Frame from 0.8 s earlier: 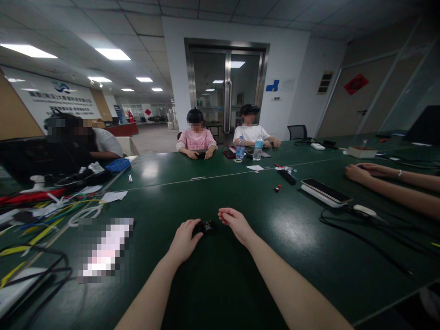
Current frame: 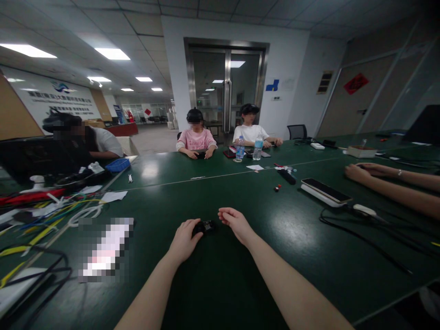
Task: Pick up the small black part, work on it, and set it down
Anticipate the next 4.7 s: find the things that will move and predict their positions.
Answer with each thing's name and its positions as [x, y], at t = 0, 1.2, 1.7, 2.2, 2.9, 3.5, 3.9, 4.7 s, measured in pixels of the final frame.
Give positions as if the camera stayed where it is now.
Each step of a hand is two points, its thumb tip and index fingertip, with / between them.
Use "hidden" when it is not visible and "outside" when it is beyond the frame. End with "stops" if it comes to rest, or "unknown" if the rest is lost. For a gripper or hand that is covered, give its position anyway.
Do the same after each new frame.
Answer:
small black insert piece: [208, 225] [208, 225] [208, 225] [210, 227] [211, 223] [216, 214] [221, 209] [225, 207]
right hand: [224, 214]/[219, 211] [223, 214]/[219, 211] [213, 224]/[209, 221] [210, 233]/[206, 225] [211, 227]/[210, 222] [218, 217]/[216, 212] [222, 213]/[221, 206] [227, 210]/[225, 204]

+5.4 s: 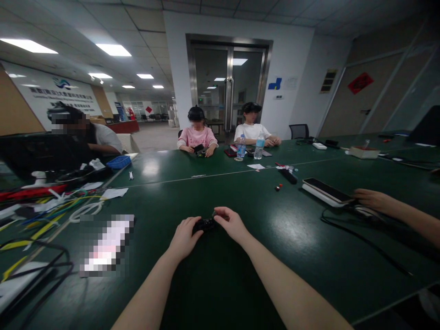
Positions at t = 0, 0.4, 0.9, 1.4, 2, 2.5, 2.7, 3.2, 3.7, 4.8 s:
small black insert piece: [214, 214] [208, 226] [208, 226] [209, 226] stops
right hand: [217, 217]/[215, 210] [209, 230]/[204, 224] [210, 230]/[204, 225] [209, 231]/[206, 226] [228, 207]/[224, 205] [227, 209]/[224, 206] stops

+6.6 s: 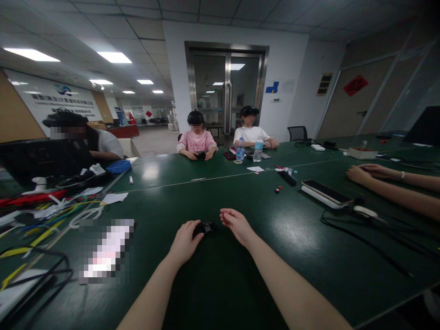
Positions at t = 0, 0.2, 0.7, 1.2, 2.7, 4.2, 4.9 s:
small black insert piece: [209, 226] [209, 226] [209, 226] [209, 226] [209, 226] [210, 224] [217, 214]
right hand: [224, 214]/[221, 211] [225, 214]/[221, 211] [224, 214]/[221, 211] [224, 214]/[221, 211] [224, 214]/[221, 212] [212, 228]/[210, 223] [220, 217]/[218, 211]

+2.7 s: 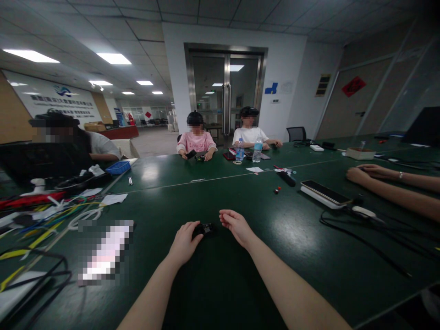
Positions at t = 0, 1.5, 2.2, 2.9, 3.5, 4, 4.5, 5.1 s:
small black insert piece: [208, 227] [210, 225] [217, 215] [222, 211] [223, 211] [221, 211] [208, 226] [208, 232]
right hand: [224, 215]/[221, 212] [211, 228]/[210, 224] [219, 217]/[218, 211] [226, 212]/[223, 208] [226, 212]/[224, 207] [223, 214]/[222, 209] [210, 231]/[207, 225] [209, 237]/[206, 230]

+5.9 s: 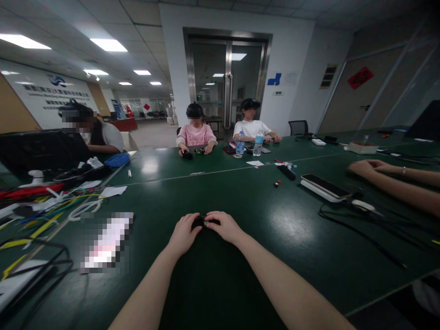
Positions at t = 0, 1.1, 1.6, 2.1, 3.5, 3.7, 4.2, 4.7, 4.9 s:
right hand: [209, 225]/[206, 220] [218, 211]/[214, 206] [225, 206]/[220, 203] [224, 207]/[219, 204] [222, 209]/[218, 206] [222, 209]/[218, 206] [221, 209]/[217, 207] [215, 215]/[211, 210] [208, 222]/[206, 215]

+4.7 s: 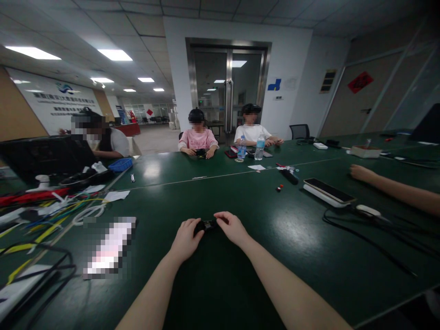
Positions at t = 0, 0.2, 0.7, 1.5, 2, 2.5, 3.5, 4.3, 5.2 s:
small black insert piece: [209, 224] [209, 223] [210, 225] [214, 218] [218, 213] [221, 209] [223, 209] [211, 218] [208, 227]
right hand: [218, 220]/[214, 215] [211, 228]/[209, 220] [210, 231]/[207, 224] [215, 221]/[213, 216] [220, 216]/[218, 209] [224, 213]/[222, 205] [226, 210]/[223, 205] [214, 221]/[212, 214] [210, 233]/[205, 226]

